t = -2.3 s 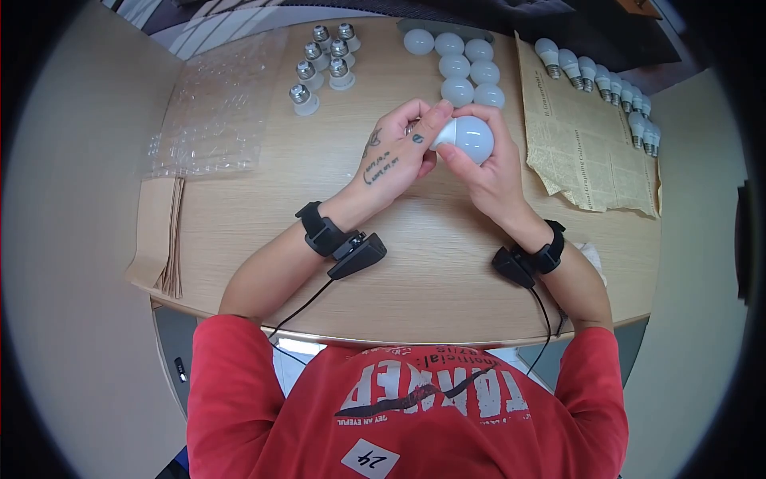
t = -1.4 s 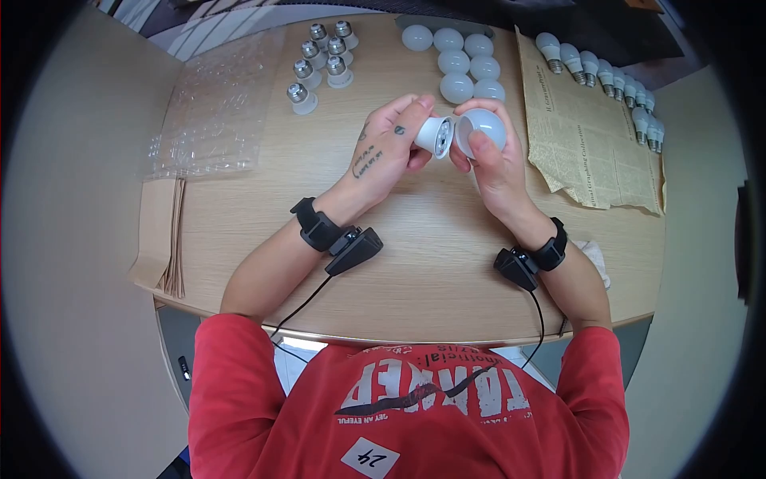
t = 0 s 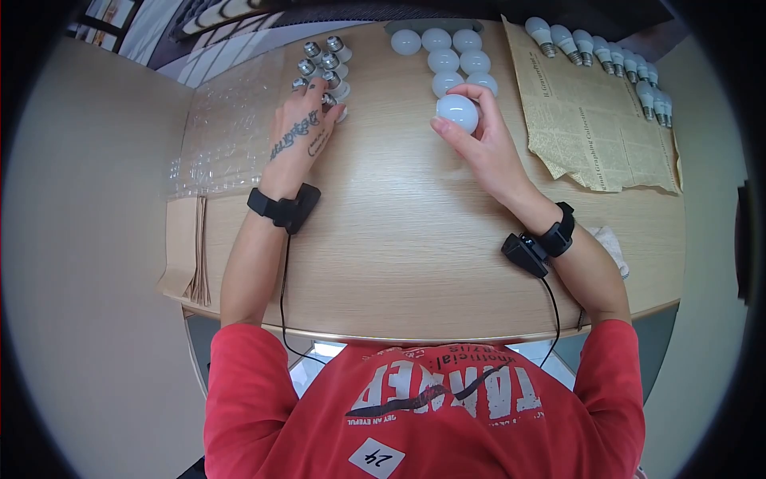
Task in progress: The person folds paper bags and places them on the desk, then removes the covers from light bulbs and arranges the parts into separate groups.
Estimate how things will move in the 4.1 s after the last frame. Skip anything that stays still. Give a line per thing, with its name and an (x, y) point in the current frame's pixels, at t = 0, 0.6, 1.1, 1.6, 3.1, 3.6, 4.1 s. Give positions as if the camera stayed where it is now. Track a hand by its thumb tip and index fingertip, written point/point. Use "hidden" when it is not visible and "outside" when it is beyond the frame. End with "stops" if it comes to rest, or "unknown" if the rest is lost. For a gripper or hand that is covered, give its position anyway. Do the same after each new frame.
white bulb cover: (456, 114) (439, 124) (407, 73) (410, 62) stops
white bulb cover: (644, 90) (644, 90) (644, 90) (644, 90) (646, 90) (646, 88) (620, 57)
left hand: (340, 106)/(325, 89) (446, 147)/(431, 110) (421, 83)/(393, 65) (425, 67)/(397, 51) (438, 136)/(431, 138) stops
right hand: (433, 122)/(448, 98) (431, 148)/(441, 103) (438, 145)/(442, 104) (440, 146)/(441, 107) (645, 96)/(661, 92) (644, 99)/(659, 92) (595, 59)/(617, 34)

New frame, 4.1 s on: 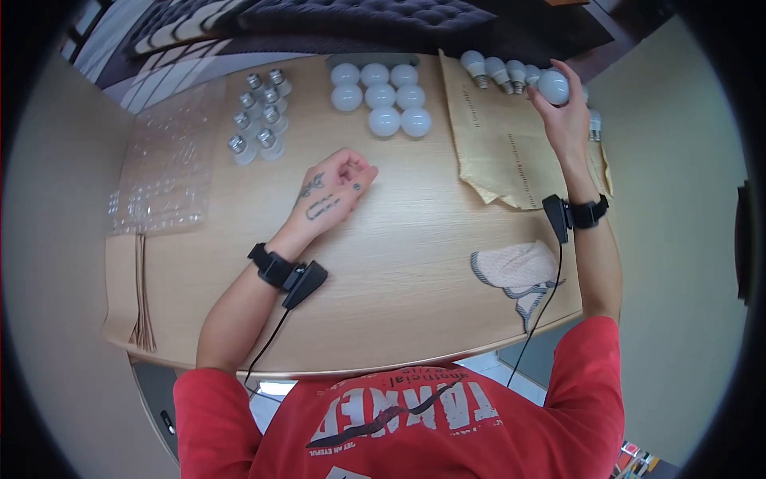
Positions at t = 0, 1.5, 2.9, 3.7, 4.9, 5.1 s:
white bulb cover: (553, 86) (396, 166) (399, 160) (375, 118) (345, 120) (334, 121)
bulb base with metal screw: hidden (371, 170) (367, 176) (248, 186) (240, 170) (240, 169)
left hand: (375, 171)/(366, 176) (360, 144)/(370, 162) (355, 146)/(364, 168) (258, 178)/(247, 175) (251, 170)/(228, 152) (250, 171)/(224, 154)
right hand: (528, 90)/(552, 65) (366, 176)/(381, 152) (398, 144)/(381, 150) (367, 127)/(384, 88) (341, 136)/(357, 106) (343, 135)/(358, 108)

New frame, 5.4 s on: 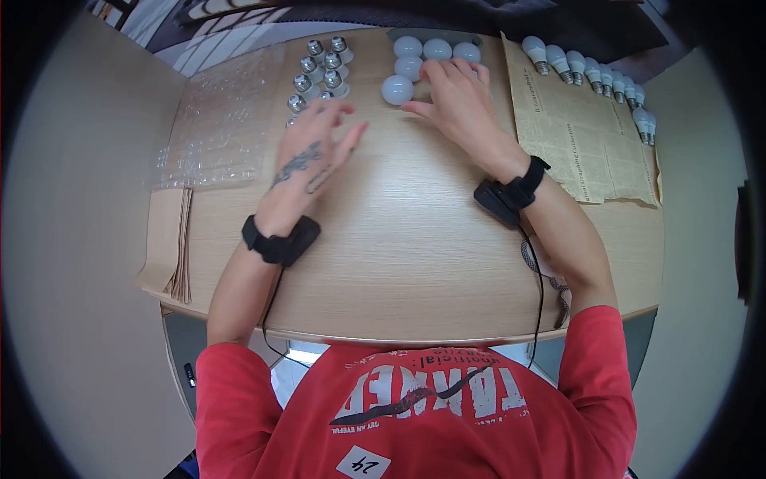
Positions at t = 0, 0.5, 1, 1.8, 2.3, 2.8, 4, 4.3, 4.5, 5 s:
white bulb cover: (640, 116) (640, 116) (640, 116) (640, 116) (640, 115) (639, 115) (478, 127) (477, 133) (472, 141) (473, 162)
bulb base with metal screw: (644, 132) (644, 132) (644, 132) (644, 132) hidden hidden (440, 133) (446, 130) (440, 134) (443, 151)
left hand: (361, 125)/(344, 102) (411, 125)/(402, 87) (417, 128)/(408, 90) (441, 140)/(437, 125) (435, 156)/(425, 154) (433, 157)/(423, 152) (428, 129)/(425, 140) (433, 110)/(444, 129) (442, 120)/(442, 133) (447, 125)/(435, 145)
right hand: (414, 103)/(427, 78) (475, 116)/(476, 88) (468, 108)/(470, 79) (480, 109)/(490, 81) (634, 108)/(648, 101) (639, 122)/(648, 117) (447, 140)/(476, 102) (441, 145)/(473, 106) (442, 156)/(458, 120) (441, 176)/(454, 136)

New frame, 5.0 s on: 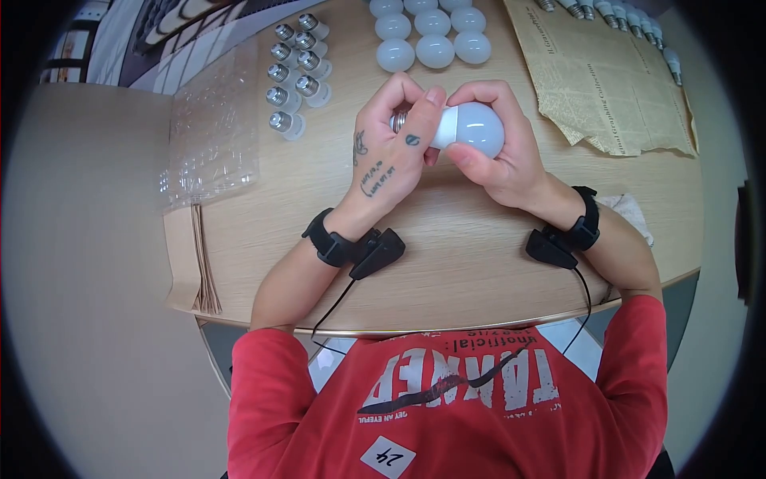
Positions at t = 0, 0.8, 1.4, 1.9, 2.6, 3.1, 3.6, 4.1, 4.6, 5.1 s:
white bulb cover: (480, 131) (487, 131) (475, 108) (466, 109) (455, 118) (458, 112) (457, 103) (433, 100) (407, 82) (402, 80)
bulb base with metal screw: (436, 126) (426, 132) (335, 111) (321, 118) (314, 117) stops
left hand: (438, 90)/(431, 115) (406, 83)/(414, 111) (348, 103)/(334, 97) (330, 125)/(309, 98) (409, 90)/(440, 57) (406, 78)/(425, 52) (418, 74)/(417, 51) (444, 117)/(422, 81) (424, 94)/(387, 72) (427, 109)/(410, 113)
right hand: (443, 154)/(452, 101) (478, 131)/(457, 108) (442, 125)/(455, 87) (436, 132)/(447, 88) (433, 152)/(441, 94) (436, 147)/(446, 87) (438, 130)/(455, 80) (446, 131)/(446, 75) (448, 131)/(446, 79) (454, 128)/(452, 82)

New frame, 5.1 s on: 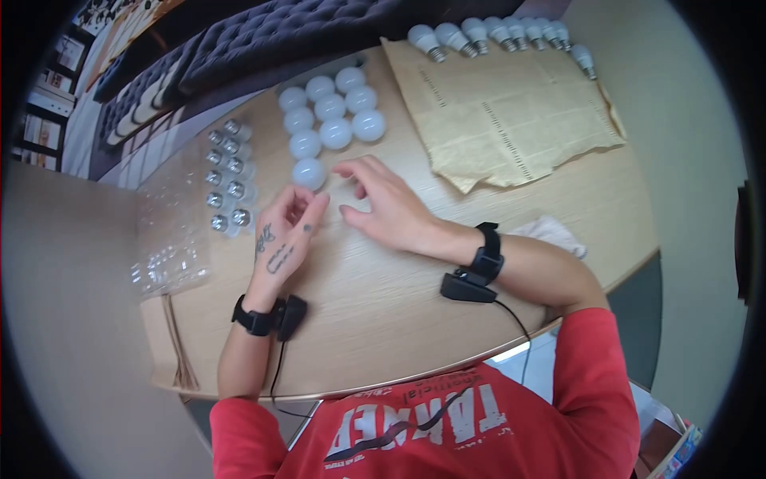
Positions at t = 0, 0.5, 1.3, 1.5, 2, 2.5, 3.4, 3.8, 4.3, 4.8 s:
white bulb cover: (579, 53) (579, 53) (575, 51) (577, 41) (416, 100) (325, 213) (344, 223) (343, 228) (342, 229) (337, 215)
bulb base with metal screw: (589, 68) (589, 68) (526, 82) (496, 91) (370, 144) (297, 227) (311, 238) (313, 242) (308, 246) (292, 241)
left hand: (324, 199)/(313, 204) (330, 217)/(330, 225) (332, 217)/(330, 222) (331, 215)/(329, 223) (325, 209)/(329, 214) (291, 200)/(317, 196) (319, 217)/(321, 223) (316, 223)/(319, 229) (292, 212)/(312, 224) (293, 215)/(302, 223)
right hand: (347, 211)/(340, 171) (504, 44)/(506, 34) (568, 51)/(585, 43) (573, 46)/(588, 33) (412, 114)/(411, 67) (323, 228)/(330, 183) (326, 235)/(335, 212) (329, 237)/(332, 219) (340, 215)/(330, 222) (333, 208)/(329, 204)

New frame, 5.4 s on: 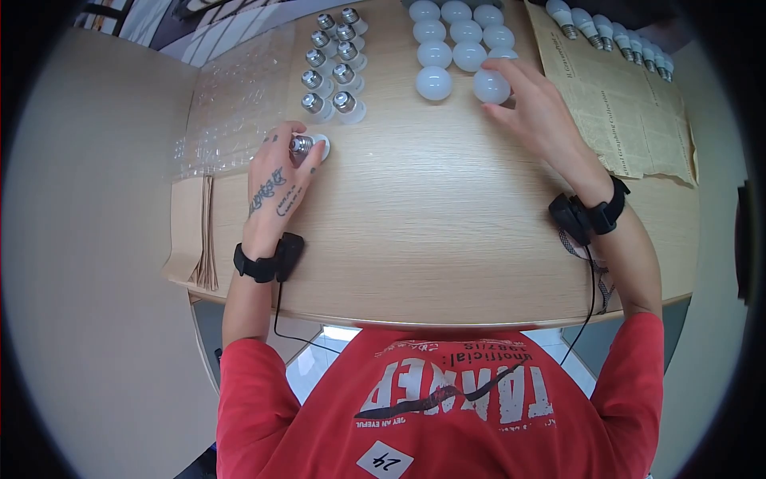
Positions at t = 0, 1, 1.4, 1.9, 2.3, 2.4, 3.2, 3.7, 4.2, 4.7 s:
white bulb cover: (492, 85) (471, 79) (479, 85) (476, 82) stops
bulb base with metal screw: (309, 147) (308, 141) (309, 141) (312, 139) stops
white LED light bulb: (561, 16) (561, 16) (561, 16) (561, 16) (561, 16) (561, 16) (561, 16) (552, 9) (570, 1) (524, 76)
left hand: (321, 144)/(304, 130) (322, 144)/(296, 124) (323, 145)/(296, 123) (325, 145)/(297, 123) (328, 140)/(298, 117) (328, 139)/(297, 117) (462, 164)/(447, 155) (459, 155)/(447, 151) (466, 156)/(451, 156) (458, 90)/(466, 95)
right hand: (490, 103)/(488, 64) (481, 96)/(476, 62) (489, 101)/(476, 68) (484, 100)/(480, 68) (485, 101)/(480, 66) (485, 101)/(482, 65) (579, 36)/(585, 20) (547, 10)/outside (560, 5)/outside (516, 88)/(531, 49)

